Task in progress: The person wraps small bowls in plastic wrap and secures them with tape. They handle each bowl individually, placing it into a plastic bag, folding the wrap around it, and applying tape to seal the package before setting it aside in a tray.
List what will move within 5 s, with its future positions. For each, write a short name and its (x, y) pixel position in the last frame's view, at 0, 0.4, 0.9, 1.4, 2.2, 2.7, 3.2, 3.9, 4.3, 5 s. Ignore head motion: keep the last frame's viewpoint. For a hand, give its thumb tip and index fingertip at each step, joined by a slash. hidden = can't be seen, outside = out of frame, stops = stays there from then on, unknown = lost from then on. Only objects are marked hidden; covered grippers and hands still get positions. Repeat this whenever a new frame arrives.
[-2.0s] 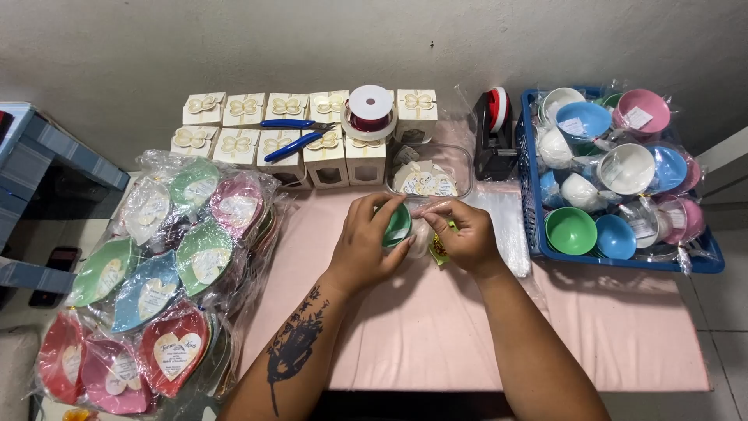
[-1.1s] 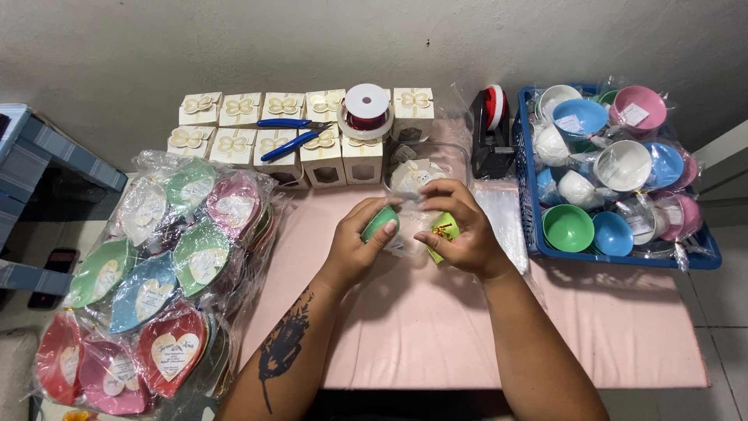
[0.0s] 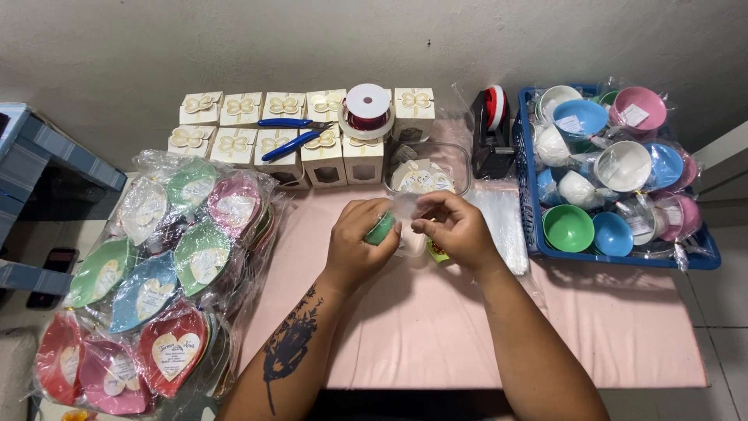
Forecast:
small green bowl in clear plastic bag: (381, 228) (391, 232) (395, 233) (393, 235) (393, 237) (386, 237) (390, 241) (395, 238) (394, 223) (398, 228)
left hand: (399, 224)/(395, 205) (404, 231)/(403, 205) (407, 237)/(407, 211) (408, 243)/(405, 213) (401, 240)/(402, 215) (402, 242)/(401, 220) (404, 243)/(406, 226) (406, 234)/(405, 216) (410, 236)/(407, 200) (413, 235)/(404, 209)
right hand: (416, 224)/(419, 202) (425, 222)/(424, 205) (412, 225)/(414, 220) (418, 224)/(417, 222) (413, 220)/(411, 212) (406, 244)/(396, 227) (406, 236)/(402, 235) (412, 225)/(407, 223) (420, 218)/(417, 215) (422, 220)/(422, 220)

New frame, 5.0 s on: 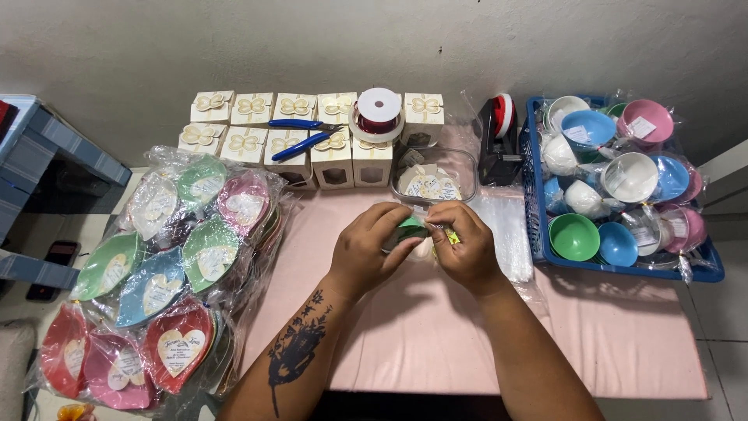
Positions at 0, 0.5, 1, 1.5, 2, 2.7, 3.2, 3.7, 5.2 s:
small green bowl in clear plastic bag: (406, 230) (402, 231) (400, 224) (401, 226) (394, 230) (400, 260) (408, 266) (404, 260) (406, 259)
left hand: (420, 238)/(412, 212) (414, 237)/(414, 211) (412, 238)/(412, 208) (410, 234)/(411, 211) (413, 234)/(412, 227) (417, 247)/(415, 242) (421, 246)/(417, 247) (414, 236)/(408, 243) (414, 233)/(415, 239)
right hand: (429, 222)/(429, 222) (428, 226)/(428, 226) (423, 224)/(418, 218) (423, 225)/(420, 221) (423, 228)/(420, 224) (416, 230)/(411, 231) (422, 220)/(419, 221) (460, 225)/(456, 223) (437, 231)/(433, 233)

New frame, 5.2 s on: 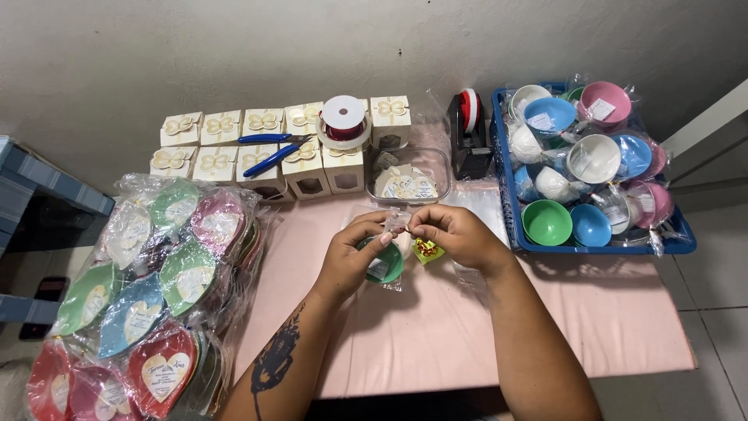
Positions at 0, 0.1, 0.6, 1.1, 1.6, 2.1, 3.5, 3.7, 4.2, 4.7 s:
small red twist tie: (402, 230) (400, 231) (396, 233) (395, 236) (387, 230) (394, 241) (395, 237) (391, 232) (385, 231) hidden
left hand: (390, 236)/(392, 241) (391, 237)/(392, 240) (391, 234)/(391, 238) (391, 237)/(390, 240) (383, 228)/(386, 233) (388, 238)/(388, 241) (391, 237)/(395, 234) (388, 235)/(394, 231) (382, 228)/(384, 230) (382, 229)/(385, 227)
right hand: (413, 232)/(410, 233) (408, 234)/(405, 235) (402, 231)/(399, 231) (400, 233)/(397, 235) (394, 233)/(390, 225) (401, 248)/(393, 199) (400, 238)/(396, 223) (397, 233)/(395, 220) (390, 233)/(388, 220) (392, 235)/(392, 226)

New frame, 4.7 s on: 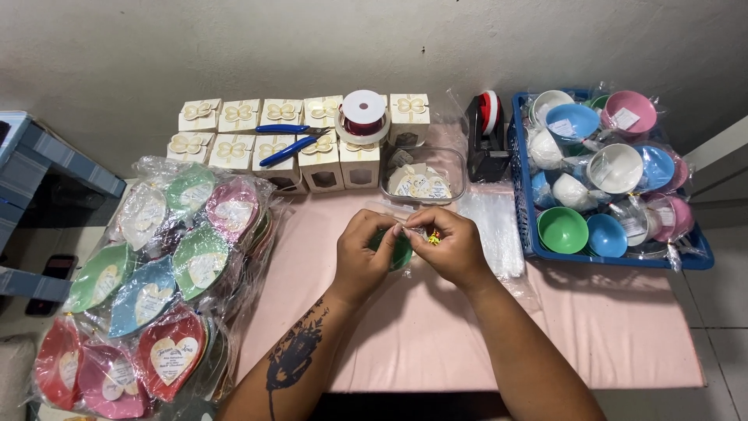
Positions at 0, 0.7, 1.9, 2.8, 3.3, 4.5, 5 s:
left hand: (397, 227)/(400, 225) (402, 225)/(408, 220) (403, 231)/(406, 224) (409, 242)/(410, 236) (403, 229)/(400, 229) (386, 220)/(383, 222) (389, 220)/(390, 224)

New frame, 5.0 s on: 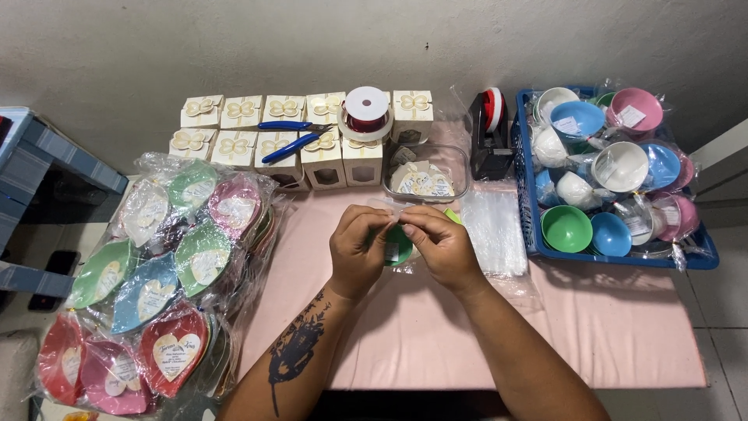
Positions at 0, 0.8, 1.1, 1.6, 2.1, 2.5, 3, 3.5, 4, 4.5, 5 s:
small green bowl in clear plastic bag: (394, 246) (396, 237) (397, 241) (399, 241) (402, 242) (405, 243) (406, 253) (408, 260) (430, 206) (488, 210) (708, 164)
left hand: (392, 218)/(393, 221) (401, 220)/(401, 222) (402, 220)/(400, 221) (403, 222)/(404, 220) (400, 230)/(399, 234) (408, 222)/(403, 223) (407, 235)/(405, 231) (410, 230)/(411, 229) (380, 217)/(383, 205) (386, 221)/(396, 213) (385, 224)/(393, 216)
right hand: (409, 225)/(400, 218) (408, 224)/(408, 220) (409, 223)/(409, 223) (414, 221)/(413, 220) (405, 237)/(402, 238) (413, 226)/(412, 226) (410, 228)/(409, 227) (423, 219)/(424, 219) (461, 188)/(456, 190) (523, 193)/(521, 189) (741, 193)/outside

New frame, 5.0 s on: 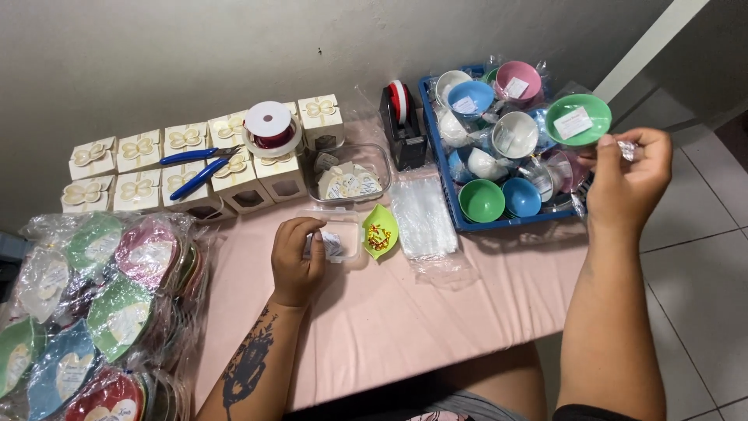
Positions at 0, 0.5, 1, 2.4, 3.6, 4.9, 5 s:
small green bowl in clear plastic bag: (577, 119) (570, 76) (557, 113) (547, 113) stops
empty clear plastic bag: hidden hidden hidden (420, 214) (419, 218) (334, 202) (336, 201)
left hand: (316, 233)/(322, 223) (317, 233)/(323, 225) (317, 232)/(323, 224) (415, 294)/(426, 265) (411, 293)/(414, 263) (305, 219)/(310, 220) (294, 218)/(311, 223)
right hand: (609, 138)/(622, 140) (600, 87)/(611, 85) (586, 124)/(593, 123) (437, 252)/(432, 235) (451, 255)/(450, 256) (363, 195)/(380, 171) (362, 200)/(377, 181)

